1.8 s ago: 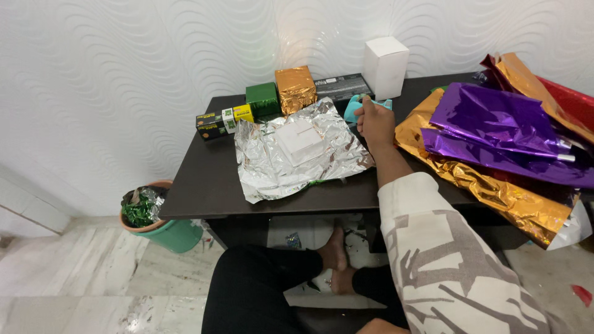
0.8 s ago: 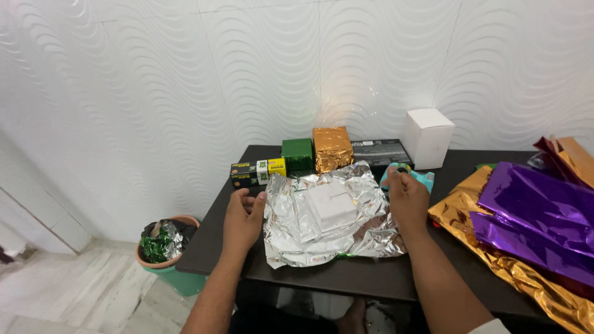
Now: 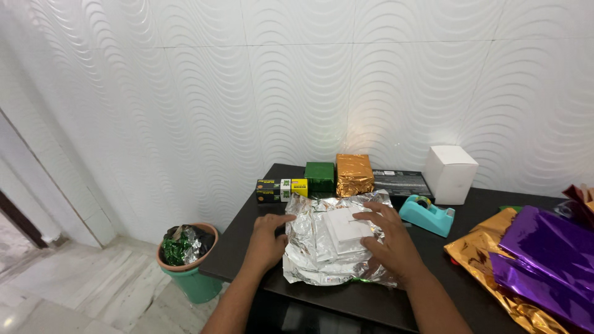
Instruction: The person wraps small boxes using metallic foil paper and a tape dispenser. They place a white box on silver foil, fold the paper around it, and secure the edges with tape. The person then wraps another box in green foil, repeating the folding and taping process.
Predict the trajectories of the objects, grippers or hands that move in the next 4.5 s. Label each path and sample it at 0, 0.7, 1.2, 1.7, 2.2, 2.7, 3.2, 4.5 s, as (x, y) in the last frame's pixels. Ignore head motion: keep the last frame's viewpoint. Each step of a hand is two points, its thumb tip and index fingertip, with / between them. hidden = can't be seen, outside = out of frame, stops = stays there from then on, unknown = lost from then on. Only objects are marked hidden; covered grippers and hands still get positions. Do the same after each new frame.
green and silver foil sheet: (334, 249) (345, 251) (339, 254) (341, 251) (343, 254) (343, 252) (346, 251) (357, 249)
left hand: (285, 239)/(292, 217) (281, 216)/(283, 208) (290, 226)/(284, 210) (290, 226)/(283, 212) (290, 225)/(282, 212) (288, 224)/(286, 217) (314, 206)/(310, 196) (329, 258)/(327, 236)
right hand: (366, 243)/(360, 217) (347, 223)/(340, 195) (355, 245)/(339, 198) (346, 239)/(337, 198) (346, 243)/(336, 204) (347, 247)/(335, 217) (349, 246)/(336, 216) (345, 246)/(338, 197)

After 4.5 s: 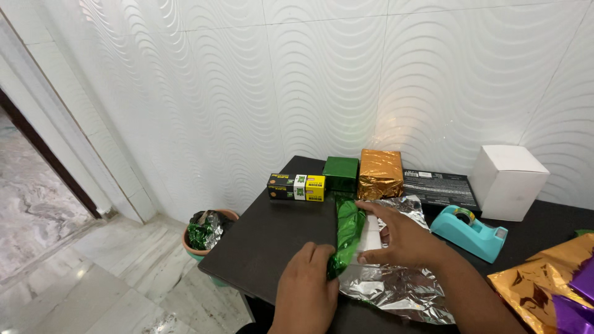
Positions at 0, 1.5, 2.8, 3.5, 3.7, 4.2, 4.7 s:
green and silver foil sheet: (376, 263) (378, 255) (379, 263) (386, 267) (385, 260) (385, 268) (388, 268)
left hand: (332, 277)/(333, 250) (350, 238)/(349, 220) (367, 255)/(369, 234) (355, 244)/(372, 234) stops
right hand: (356, 263)/(355, 202) (361, 258)/(363, 187) (386, 254)/(399, 195) (343, 297)/(367, 324) (360, 284)/(376, 308) (382, 329)/(389, 327) (347, 320)/(388, 313)

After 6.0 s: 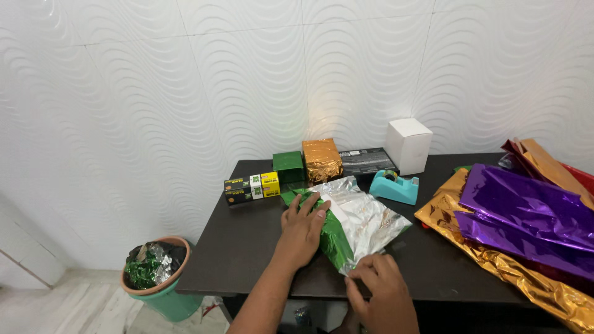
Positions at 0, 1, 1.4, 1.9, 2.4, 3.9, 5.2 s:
green and silver foil sheet: (345, 223) (333, 221) (336, 229) (334, 229) (339, 228) (344, 228) (331, 228)
left hand: (320, 215)/(328, 204) (310, 216)/(308, 212) (312, 219)/(312, 210) (320, 222)/(316, 209) (314, 221)/(318, 208) (331, 229)/(327, 210) (330, 239)/(330, 212)
right hand: (350, 284)/(354, 277) (343, 201)/(344, 194) (350, 211)/(344, 210) (338, 221)/(341, 219) (340, 237)/(354, 204) (387, 235)/(395, 239) (343, 254)/(333, 240)

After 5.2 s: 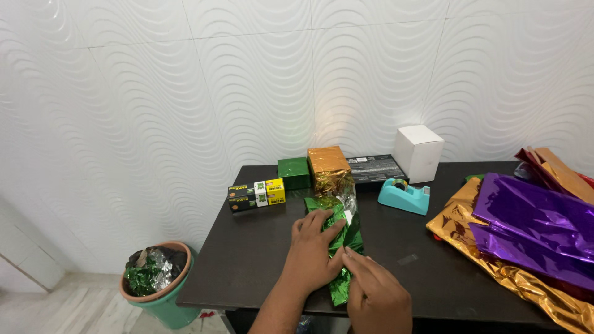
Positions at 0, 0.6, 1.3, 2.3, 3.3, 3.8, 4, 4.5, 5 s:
green and silver foil sheet: (343, 239) (342, 243) (347, 248) (353, 253) (351, 249) stops
left hand: (343, 250)/(342, 222) (339, 254)/(337, 207) (337, 253)/(335, 220) (339, 239)/(324, 207) (340, 238)/(321, 200) (342, 242)/(327, 202) (342, 249)/(327, 205) (327, 225)/(321, 204) (340, 233)/(335, 217)
right hand: (357, 267)/(347, 253) (353, 293)/(339, 275) (381, 297)/(385, 288) (367, 220)/(356, 207) (351, 228)/(349, 215) (346, 230)/(344, 213) (342, 233)/(341, 213) stops

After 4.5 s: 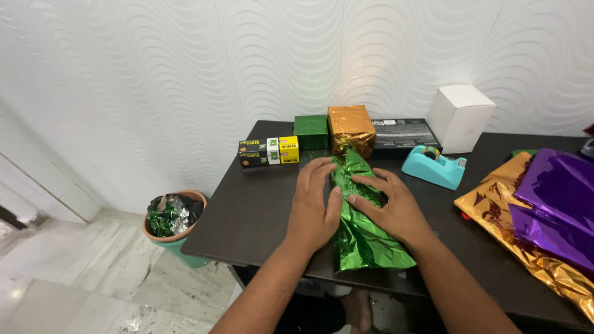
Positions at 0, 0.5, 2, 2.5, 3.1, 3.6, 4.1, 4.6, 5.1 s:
green and silver foil sheet: (360, 215) (362, 216) (381, 214) (370, 199) (360, 194) (355, 180) (374, 191) (358, 197) (355, 176)
gold foil-wrapped box: (351, 129) (351, 129) (351, 129) (346, 142) (345, 136) stops
left hand: (339, 192)/(334, 168) (353, 202)/(350, 183) (365, 218)/(372, 176) (357, 184)/(342, 163) (300, 150)/(302, 144) (287, 149)/(300, 158) (319, 156)/(318, 143) (309, 146)/(314, 150) (305, 173)/(308, 154)
right hand: (353, 203)/(357, 180) (356, 203)/(358, 178) (438, 170)/(435, 172) (427, 173)/(427, 174) (354, 198)/(347, 150) (370, 198)/(354, 135) (375, 187)/(361, 163) (381, 209)/(350, 172) (372, 193)/(358, 148)

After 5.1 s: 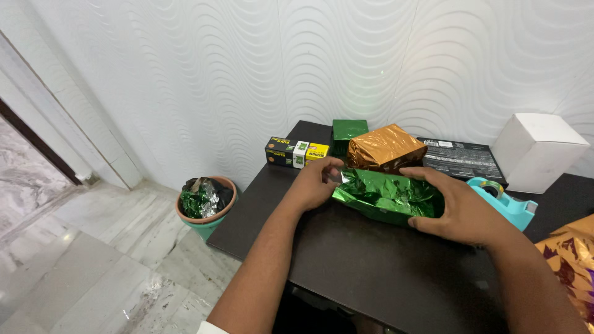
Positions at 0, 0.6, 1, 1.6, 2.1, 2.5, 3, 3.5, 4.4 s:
green and silver foil sheet: (390, 197) (386, 200) (384, 202) (379, 198) (395, 205) (387, 205) (398, 206) (390, 208) (390, 208)
left hand: (336, 185)/(343, 165) (327, 163)/(337, 152) (345, 187)/(357, 170) (336, 166)/(341, 161) (391, 222)/(397, 195) (387, 221)/(392, 207) (451, 195)/(441, 188) (474, 199)/(503, 175) (480, 206)/(507, 180)
right hand: (408, 223)/(401, 169) (404, 227)/(396, 175) (402, 228)/(398, 178) (399, 227)/(396, 188) (402, 226)/(396, 194) (405, 224)/(401, 202) (534, 190)/(534, 191) (529, 189)/(527, 198) (524, 194)/(526, 198)

